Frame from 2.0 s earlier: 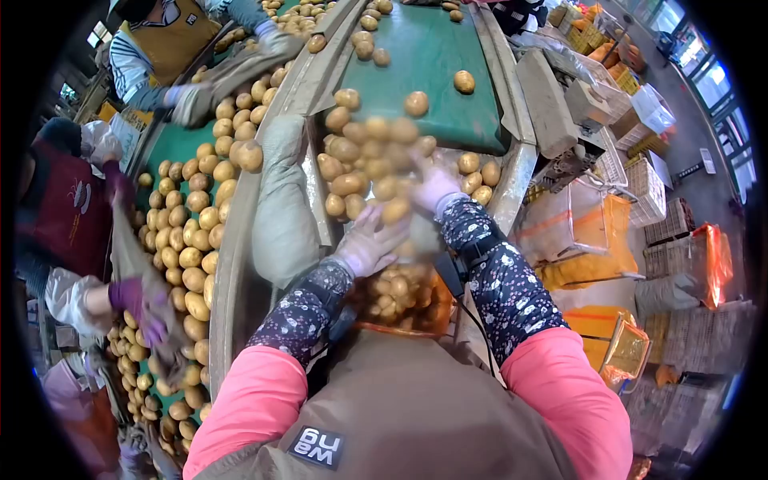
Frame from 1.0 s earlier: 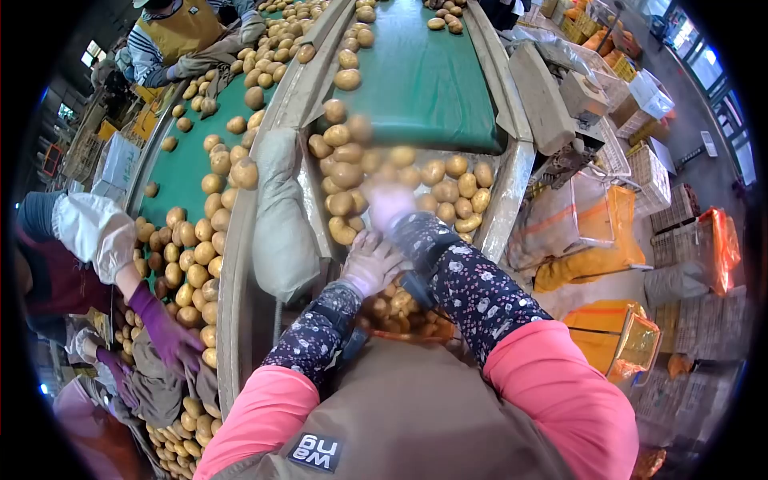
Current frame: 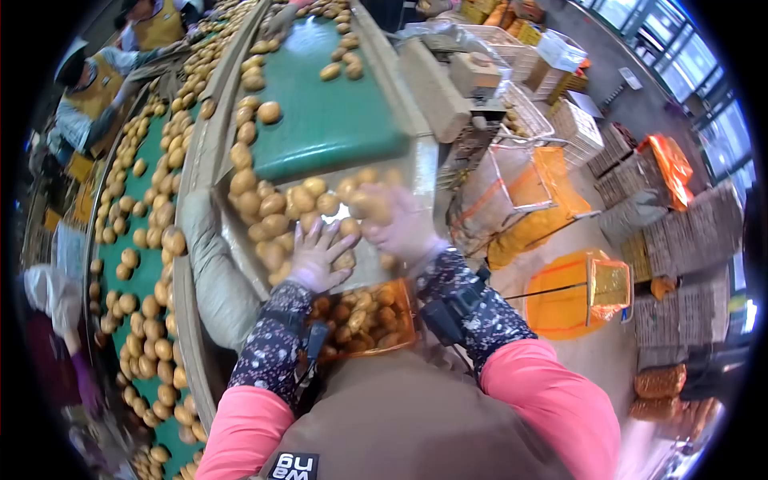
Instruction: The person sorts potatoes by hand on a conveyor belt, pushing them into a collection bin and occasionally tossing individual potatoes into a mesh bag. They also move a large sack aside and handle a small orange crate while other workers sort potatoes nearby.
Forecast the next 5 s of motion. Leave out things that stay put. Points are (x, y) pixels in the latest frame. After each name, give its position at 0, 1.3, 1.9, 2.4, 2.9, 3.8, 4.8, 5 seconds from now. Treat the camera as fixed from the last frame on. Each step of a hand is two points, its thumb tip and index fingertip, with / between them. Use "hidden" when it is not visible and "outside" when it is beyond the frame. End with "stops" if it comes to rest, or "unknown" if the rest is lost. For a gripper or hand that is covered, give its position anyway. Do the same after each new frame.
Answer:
left hand: (349, 273)/(352, 237) (303, 269)/(280, 240) (306, 270)/(288, 244) (310, 284)/(313, 261) (323, 271)/(326, 256) (321, 270)/(314, 255) (311, 288)/(297, 256) (316, 282)/(310, 250)
right hand: (393, 198)/(371, 186) (331, 275)/(319, 247) (342, 271)/(327, 231) (329, 216)/(324, 194) (332, 217)/(323, 206) (300, 259)/(286, 242) (323, 266)/(318, 248) (333, 257)/(324, 243)

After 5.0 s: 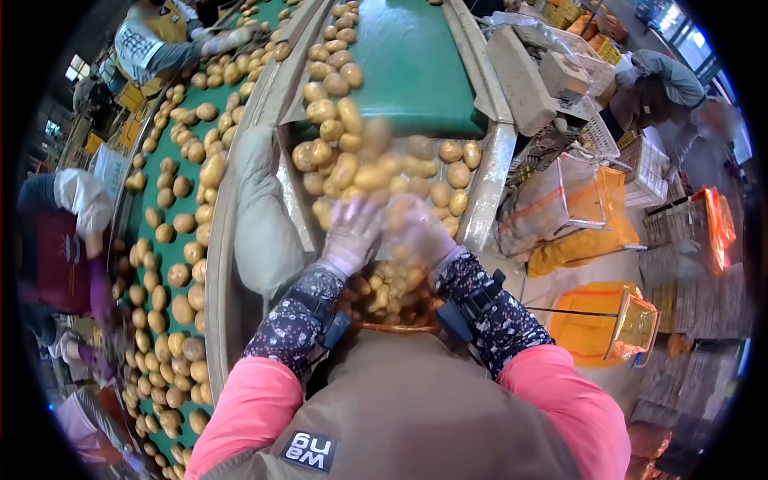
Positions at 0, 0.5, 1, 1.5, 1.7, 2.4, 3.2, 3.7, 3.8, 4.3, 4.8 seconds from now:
left hand: (372, 239)/(376, 203) (383, 244)/(399, 212) (374, 254)/(388, 228) (365, 218)/(352, 191) (369, 238)/(366, 210) (375, 278)/(384, 243) (389, 273)/(396, 236) stops
right hand: (402, 215)/(393, 198) (532, 219)/(525, 221) (517, 112)/(513, 104) (388, 231)/(383, 208) (391, 193)/(388, 176) (372, 190)/(366, 168) (419, 179)/(411, 170) (405, 214)/(402, 198) (401, 217)/(400, 198) (402, 215)/(402, 190) (404, 230)/(399, 209)

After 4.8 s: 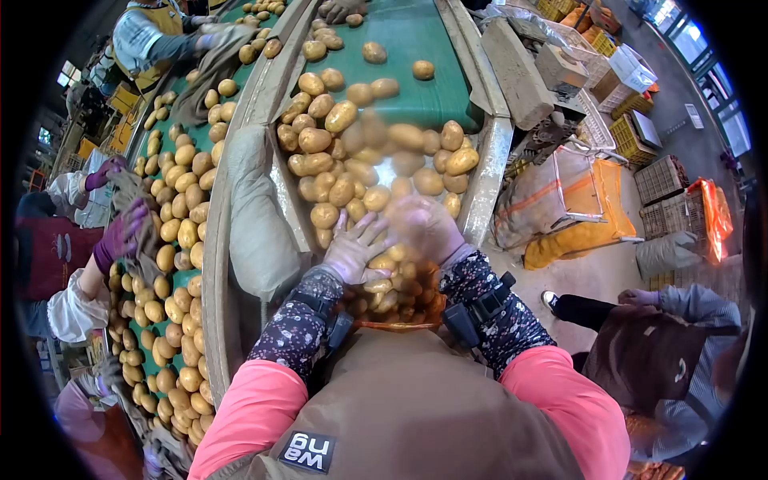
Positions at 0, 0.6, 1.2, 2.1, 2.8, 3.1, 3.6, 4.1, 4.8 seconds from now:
left hand: (387, 273)/(394, 237) (387, 275)/(393, 236) (367, 239)/(365, 212) (371, 254)/(370, 221) (370, 244)/(369, 209) (366, 248)/(364, 220) (360, 225)/(344, 195) (364, 245)/(354, 218) (361, 237)/(366, 212)
right hand: (399, 234)/(393, 213) (396, 212)/(391, 208) (384, 202)/(383, 167) (400, 232)/(404, 182) (407, 199)/(402, 193) (322, 232)/(323, 176) (387, 253)/(380, 227) (380, 246)/(384, 219) (382, 249)/(380, 220)

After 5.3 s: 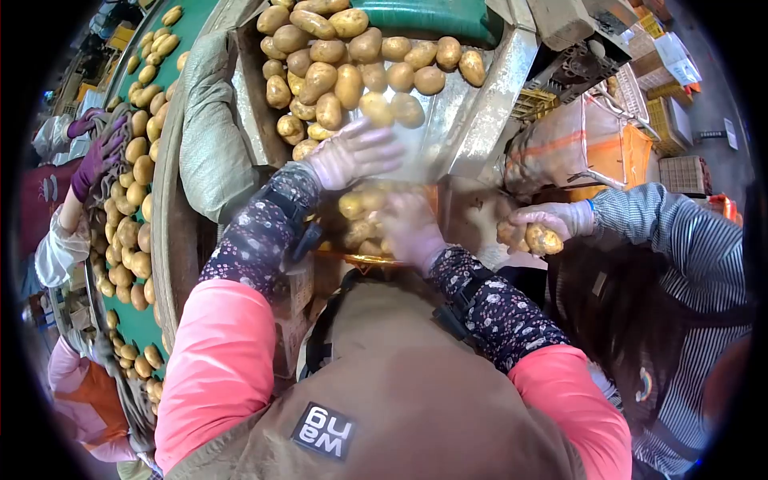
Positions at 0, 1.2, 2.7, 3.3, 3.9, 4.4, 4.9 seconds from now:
brown potato: hidden hidden hidden (452, 218) (471, 238) (491, 233) hidden
left hand: (368, 172)/(398, 164) (374, 170)/(400, 163) (375, 167)/(404, 158) (382, 162)/(413, 150) (391, 160)/(419, 151) (394, 157)/(421, 149) (405, 153)/(428, 149)
right hand: (383, 234)/(380, 215) (352, 204)/(358, 202) (393, 229)/(415, 218) (433, 234)/(445, 199) (466, 254)/(477, 201) (449, 243)/(484, 211) (555, 225)/(552, 220)

